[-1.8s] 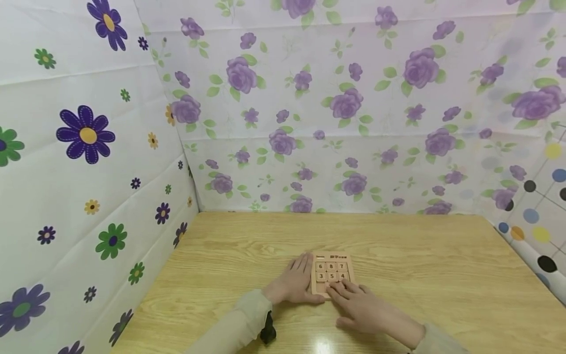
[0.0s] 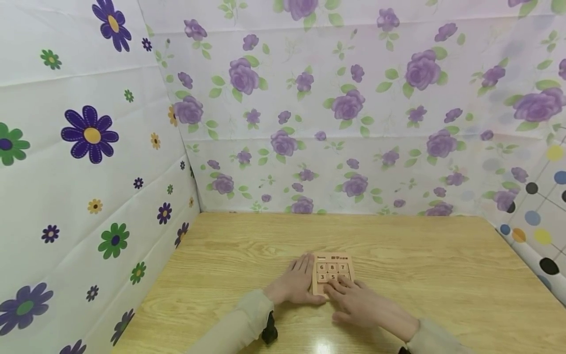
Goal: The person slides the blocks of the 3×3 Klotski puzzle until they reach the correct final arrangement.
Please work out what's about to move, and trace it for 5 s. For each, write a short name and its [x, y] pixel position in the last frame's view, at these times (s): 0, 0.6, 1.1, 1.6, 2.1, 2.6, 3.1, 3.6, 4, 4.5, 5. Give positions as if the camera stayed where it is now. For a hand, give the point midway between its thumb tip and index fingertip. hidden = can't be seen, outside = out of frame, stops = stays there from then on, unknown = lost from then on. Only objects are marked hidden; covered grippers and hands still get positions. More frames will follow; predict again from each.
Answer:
right hand: [324, 298] [320, 290] [319, 292] [319, 296] [320, 299] [322, 303] [322, 303] [322, 298] [319, 292] [315, 284] [315, 279]

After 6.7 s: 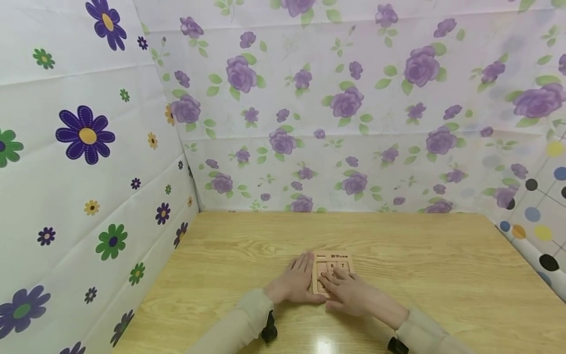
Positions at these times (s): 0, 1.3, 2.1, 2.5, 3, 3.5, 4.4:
right hand: [318, 287] [327, 277] unknown

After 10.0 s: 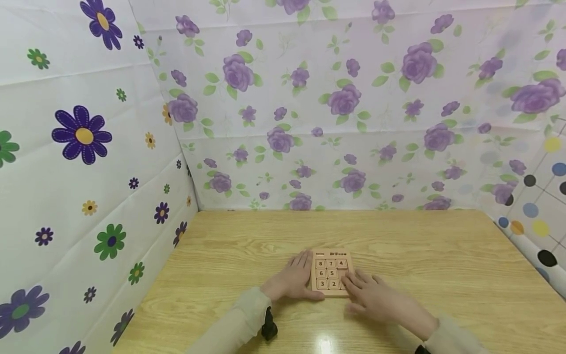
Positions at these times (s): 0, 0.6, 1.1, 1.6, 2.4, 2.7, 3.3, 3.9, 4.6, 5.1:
right hand: [339, 288] [340, 297] [339, 293] [339, 289] [335, 289] [330, 296] [333, 298] [339, 298] [341, 298] [336, 299]

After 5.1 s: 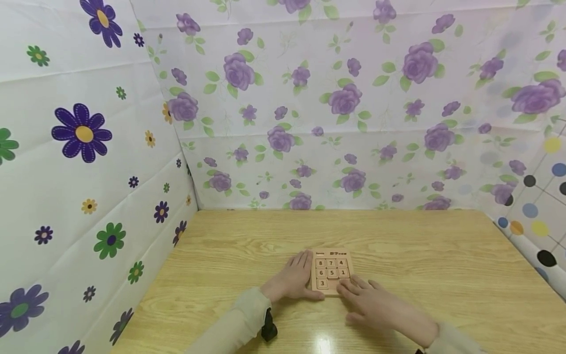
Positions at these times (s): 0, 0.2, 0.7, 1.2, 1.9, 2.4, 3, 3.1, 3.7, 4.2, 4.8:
right hand: [336, 298] [330, 297] [319, 295] [319, 297] unknown

